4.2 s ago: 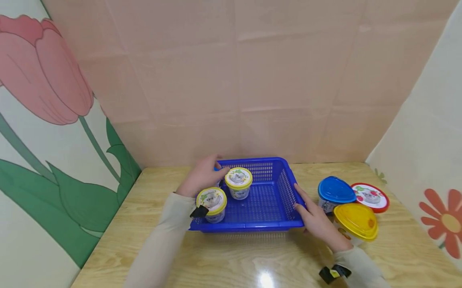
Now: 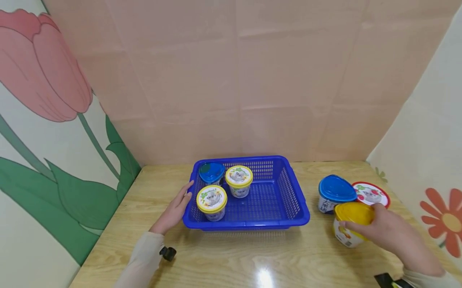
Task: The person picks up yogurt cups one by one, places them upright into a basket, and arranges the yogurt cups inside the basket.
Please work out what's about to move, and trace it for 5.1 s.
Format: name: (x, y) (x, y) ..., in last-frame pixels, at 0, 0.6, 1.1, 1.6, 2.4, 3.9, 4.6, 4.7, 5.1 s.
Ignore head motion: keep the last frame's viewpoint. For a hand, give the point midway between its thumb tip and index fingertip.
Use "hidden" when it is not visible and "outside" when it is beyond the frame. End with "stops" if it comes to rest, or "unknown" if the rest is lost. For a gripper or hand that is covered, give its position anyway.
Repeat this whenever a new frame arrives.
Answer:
yogurt cup with triangular yellow lid: (352, 223) (349, 220) (346, 209) (336, 193) (302, 181) (242, 192) (239, 198) stops
right hand: (369, 217) (367, 211) (361, 201) (349, 186) (312, 173) (256, 186) (250, 192) stops

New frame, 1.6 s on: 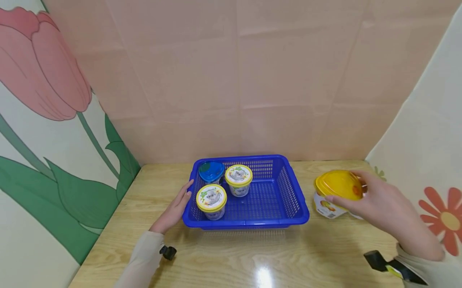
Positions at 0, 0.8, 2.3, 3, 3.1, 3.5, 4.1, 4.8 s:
yogurt cup with triangular yellow lid: (337, 193) (304, 181) (245, 191) (241, 197) (240, 198) stops
right hand: (348, 185) (312, 172) (256, 185) (250, 191) (249, 192) (247, 194) stops

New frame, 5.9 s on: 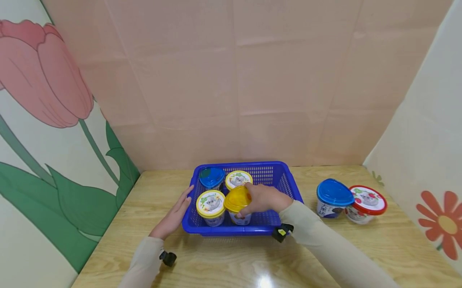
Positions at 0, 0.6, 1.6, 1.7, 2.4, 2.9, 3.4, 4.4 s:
yogurt cup with triangular blue lid: (334, 198) (334, 198) (334, 198) (334, 198) (331, 197) (331, 198) (328, 198) (322, 198)
right hand: (248, 201) (248, 201) (281, 193) (288, 191) (341, 190) (345, 195) (346, 196) (338, 194)

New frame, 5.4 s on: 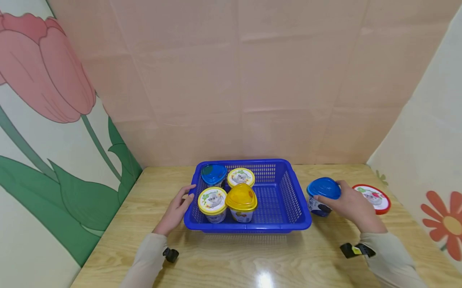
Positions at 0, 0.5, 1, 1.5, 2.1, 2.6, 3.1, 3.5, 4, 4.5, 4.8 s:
yogurt cup with triangular blue lid: (323, 197) (323, 196) (323, 197) (322, 194) (323, 191) (323, 185) (323, 177) (321, 174) (317, 167) (304, 163) (295, 161)
right hand: (338, 191) (338, 190) (337, 191) (337, 189) (337, 184) (337, 179) (336, 172) (334, 168) (329, 162) (316, 157) (308, 155)

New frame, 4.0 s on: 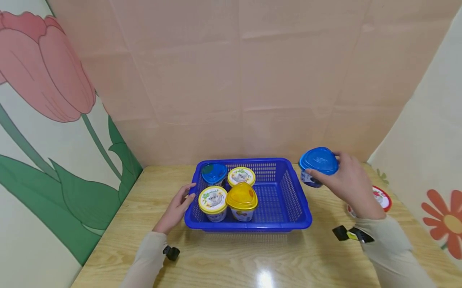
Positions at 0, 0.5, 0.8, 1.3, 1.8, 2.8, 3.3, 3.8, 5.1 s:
yogurt cup with triangular blue lid: (318, 166) (304, 162) (296, 160) (282, 161) (273, 164) (268, 172) (268, 176) stops
right hand: (330, 162) (317, 156) (309, 154) (294, 155) (285, 158) (280, 165) (280, 168) stops

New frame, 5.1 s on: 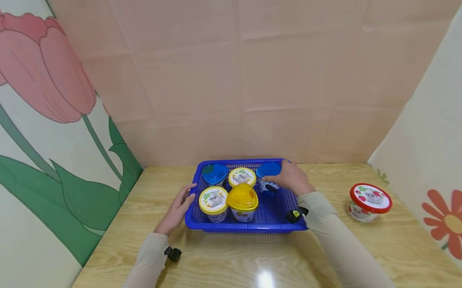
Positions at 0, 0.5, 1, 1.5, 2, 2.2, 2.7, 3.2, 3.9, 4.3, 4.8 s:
yogurt cup with round red-rimmed lid: (369, 202) (369, 202) (369, 202) (369, 202) (369, 202) (366, 202) (364, 202) (364, 201) (355, 197) (346, 191) (328, 181)
right hand: (283, 171) (296, 166) (322, 171) (354, 183) (377, 194) (380, 196) (380, 199) (379, 200) (372, 196) (361, 188) (340, 181)

